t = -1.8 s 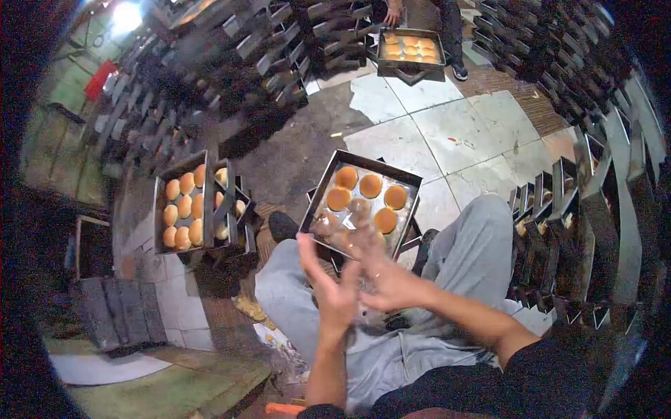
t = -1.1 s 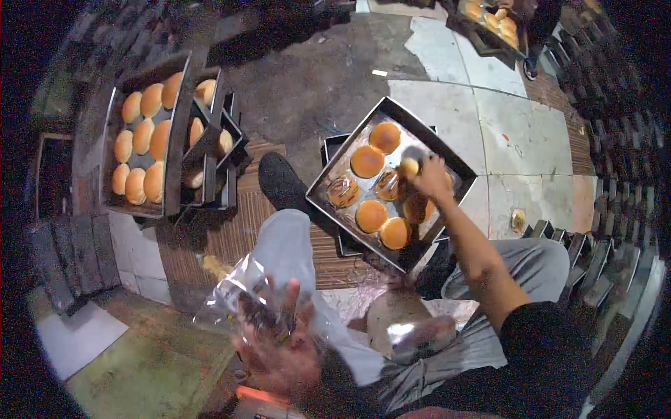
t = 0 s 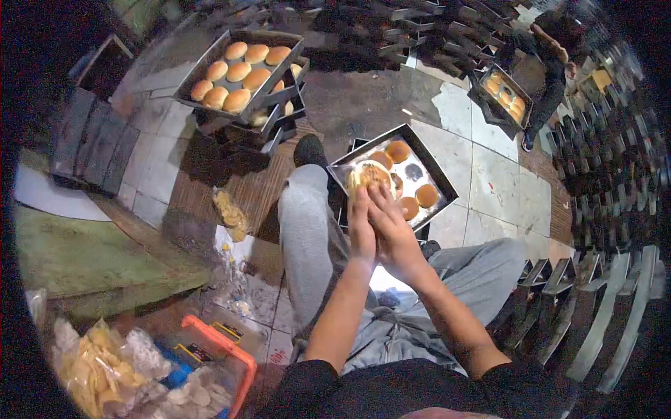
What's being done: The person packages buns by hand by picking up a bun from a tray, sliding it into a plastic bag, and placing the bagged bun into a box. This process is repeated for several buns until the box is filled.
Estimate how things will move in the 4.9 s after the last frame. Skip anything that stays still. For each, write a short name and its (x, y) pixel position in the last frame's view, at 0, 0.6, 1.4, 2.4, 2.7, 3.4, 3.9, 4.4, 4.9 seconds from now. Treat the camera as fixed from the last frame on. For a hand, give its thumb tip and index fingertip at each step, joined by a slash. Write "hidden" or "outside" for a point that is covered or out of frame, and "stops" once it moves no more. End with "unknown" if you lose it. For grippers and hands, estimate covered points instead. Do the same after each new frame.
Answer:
round golden bun: (370, 180) (352, 211) (350, 247) (396, 191) (412, 175) stops
round golden bun: (427, 196) (427, 196) (427, 196) (427, 196) (427, 196) (427, 196) (427, 196) (423, 198) (446, 196)
clear printed plastic bag: (368, 180) (350, 210) (349, 246) (396, 192) (412, 175) stops
clear printed plastic bag: hidden hidden hidden hidden (379, 240) (424, 270) (373, 175) (360, 126) (353, 172)
left hand: (352, 193)/(365, 179) (325, 213)/(354, 200) (318, 224)/(310, 227) (382, 240)/(376, 217) (387, 262)/(382, 250) (396, 262)/(409, 247) (354, 173)/(353, 170) (324, 145)/(312, 149) (330, 163)/(343, 155)
right hand: (373, 231)/(367, 199) (394, 251)/(392, 239) (377, 216)/(374, 214) (416, 184)/(404, 188) (396, 252)/(400, 249) (430, 288)/(427, 267) (375, 239)/(377, 206) (430, 192)/(431, 197) (466, 209)/(443, 189)

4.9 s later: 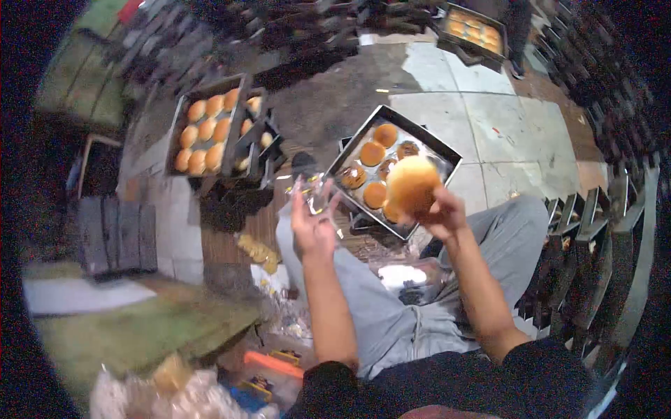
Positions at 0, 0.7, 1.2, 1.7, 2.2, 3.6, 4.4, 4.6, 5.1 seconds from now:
round golden bun: (413, 184) (350, 205) (332, 252) (332, 247) (318, 250) (432, 170) stops
clear printed plastic bag: (311, 197) (351, 198) (338, 245) (339, 239) (322, 247) (432, 170) stops
clear printed plastic bag: hidden hidden hidden hidden hidden (399, 267) (352, 199) (271, 207) (295, 212)
left hand: (291, 196)/(304, 180) (313, 215)/(334, 194) (294, 281)/(314, 263) (294, 276)/(292, 273) (281, 272)/(282, 280) (404, 281)/(396, 270) (351, 202)/(356, 196) (267, 203)/(278, 191) (274, 200)/(290, 178)
right hand: (439, 192)/(411, 175) (344, 258)/(348, 249) (355, 257)/(350, 252) (349, 246)/(351, 243) (331, 229)/(336, 238) (409, 300)/(402, 288) (369, 256)/(366, 211) (386, 201)/(382, 198) (417, 185)/(419, 186)

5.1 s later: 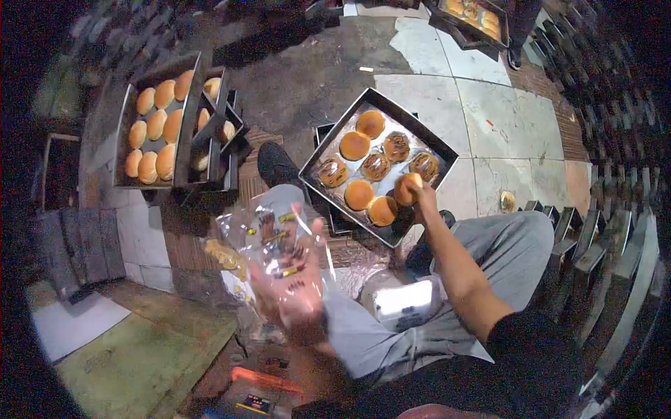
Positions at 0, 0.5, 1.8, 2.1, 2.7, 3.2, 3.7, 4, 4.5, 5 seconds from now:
round golden bun: (424, 167) (424, 167) (424, 167) (424, 167) (424, 167) (424, 167) (421, 166) (418, 168) (379, 273) (378, 285)
round golden bun: (408, 189) (376, 322) (332, 336) (328, 333) (296, 300) (391, 208) (404, 192) stops
clear printed plastic bag: (424, 167) (424, 167) (424, 167) (424, 167) (424, 167) (424, 167) (421, 166) (418, 168) (379, 273) (378, 285)
clear printed plastic bag: (275, 251) (302, 219) (328, 317) (330, 319) (296, 296) (391, 208) (404, 192) stops
left hand: (249, 256)/(267, 215) (274, 266)/(301, 226) (306, 368)/(295, 365) (298, 364)/(297, 364) (283, 344)/(285, 346) (385, 282)/(373, 255) (375, 275)/(366, 250) (379, 272)/(365, 248) (348, 325)/(336, 307) (349, 313)/(342, 312)
right hand: (407, 184)/(409, 185) (395, 344)/(396, 320) (355, 338)/(350, 330) (371, 329)/(369, 322) (320, 293)/(323, 303) (406, 199)/(399, 205) (420, 165)/(438, 152) (411, 169)/(421, 161) (429, 297)/(419, 269) (416, 278)/(420, 273)

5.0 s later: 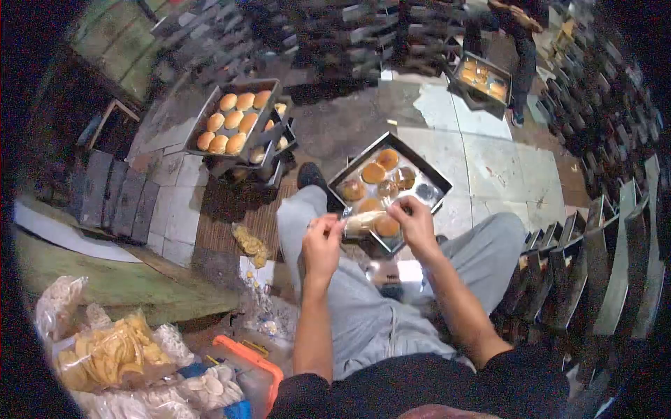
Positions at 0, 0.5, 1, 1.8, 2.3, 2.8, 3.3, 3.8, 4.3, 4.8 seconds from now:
round golden bun: (364, 221) (311, 229) (300, 232) (425, 195) (427, 189) stops
round golden bun: (369, 207) (369, 207) (369, 207) (369, 207) (369, 207) (369, 207) (369, 207) (363, 207) (404, 178) (348, 196)
clear printed plastic bag: (364, 221) (311, 229) (300, 232) (425, 195) (427, 189) stops
clear printed plastic bag: hidden hidden hidden hidden (380, 255) (393, 244) (318, 177) (290, 148) (319, 177) (334, 188)
left hand: (339, 227)/(334, 229) (281, 240)/(275, 242) (274, 242)/(273, 249) (364, 218)/(356, 201) (388, 269)/(383, 259) (377, 250)/(384, 235) (325, 173)/(326, 171) (283, 158)/(293, 158) (296, 163)/(309, 160) (310, 183)/(340, 176)
right hand: (388, 211)/(393, 213) (340, 218)/(342, 217) (326, 216)/(328, 224) (426, 201)/(429, 211) (394, 279)/(391, 264) (407, 265)/(397, 244) (331, 227)/(330, 199) (364, 213)/(364, 207) (424, 175)/(413, 170) (360, 236)/(350, 217)

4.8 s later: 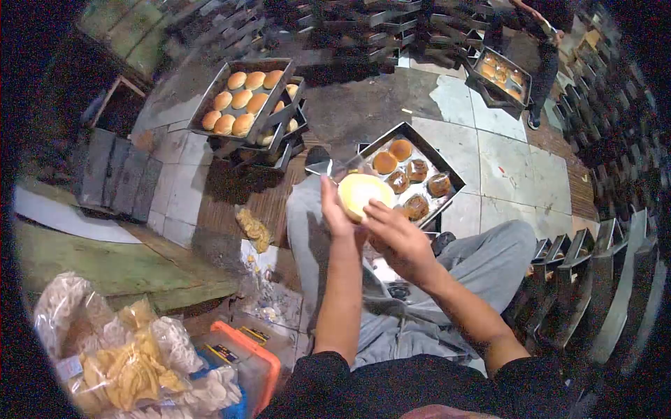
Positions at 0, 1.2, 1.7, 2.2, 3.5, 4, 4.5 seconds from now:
round golden bun: (365, 196) (331, 232) (336, 227) (321, 244) (381, 196) stops
clear printed plastic bag: (348, 183) (333, 231) (340, 227) (323, 244) (381, 196) stops
clear printed plastic bag: hidden hidden hidden hidden (403, 260) (354, 188) (306, 182)
left hand: (322, 176)/(355, 170) (297, 239)/(320, 235) (290, 216)/(284, 221) (303, 257)/(297, 253) (394, 261)/(396, 251) (354, 179)/(354, 176) (300, 162)/(306, 162)
right hand: (375, 239)/(366, 220) (355, 231)/(352, 223) (346, 194)/(348, 194) (337, 227)/(333, 236) (421, 278)/(414, 260) (366, 237)/(370, 198) (403, 212)/(409, 213)

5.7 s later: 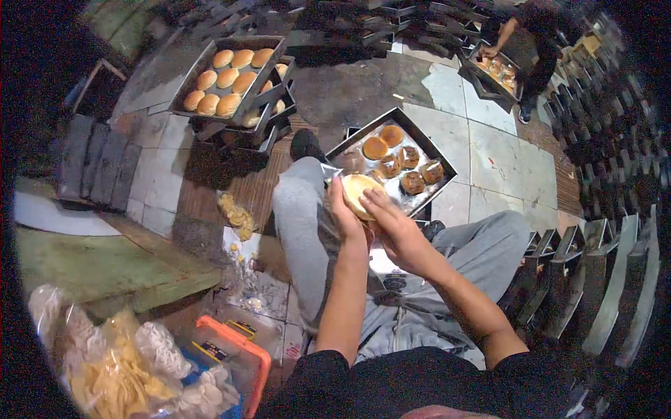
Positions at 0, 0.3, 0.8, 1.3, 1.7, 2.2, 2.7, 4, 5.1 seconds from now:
round golden bun: (362, 195) (360, 177) (331, 226) (327, 229) (324, 204) (363, 226) (389, 211) stops
round golden bun: (374, 148) (374, 148) (374, 148) (374, 148) (374, 148) (374, 148) (374, 148) (374, 148) (424, 181)
round golden bun: (391, 135) (391, 135) (391, 135) (391, 135) (391, 135) (391, 135) (391, 135) (391, 135) (410, 201)
clear printed plastic bag: (349, 185) (360, 179) (330, 227) (329, 228) (326, 204) (363, 226) (389, 211) stops
clear printed plastic bag: hidden hidden hidden hidden hidden hidden hidden (327, 158) (349, 168)
left hand: (330, 179)/(347, 174) (344, 175)/(355, 172) (311, 239)/(333, 234) (290, 231)/(288, 232) (289, 203)/(278, 210) (355, 238)/(355, 219) (380, 266)/(379, 260) (325, 156)/(314, 155) (340, 156)/(350, 152)
right hand: (374, 227)/(366, 199) (369, 214)/(366, 205) (366, 236)/(363, 231) (361, 213)/(362, 209) (344, 174)/(348, 182) (378, 200)/(367, 197) (413, 219)/(419, 211) (343, 206)/(339, 161) (438, 176)/(429, 172)

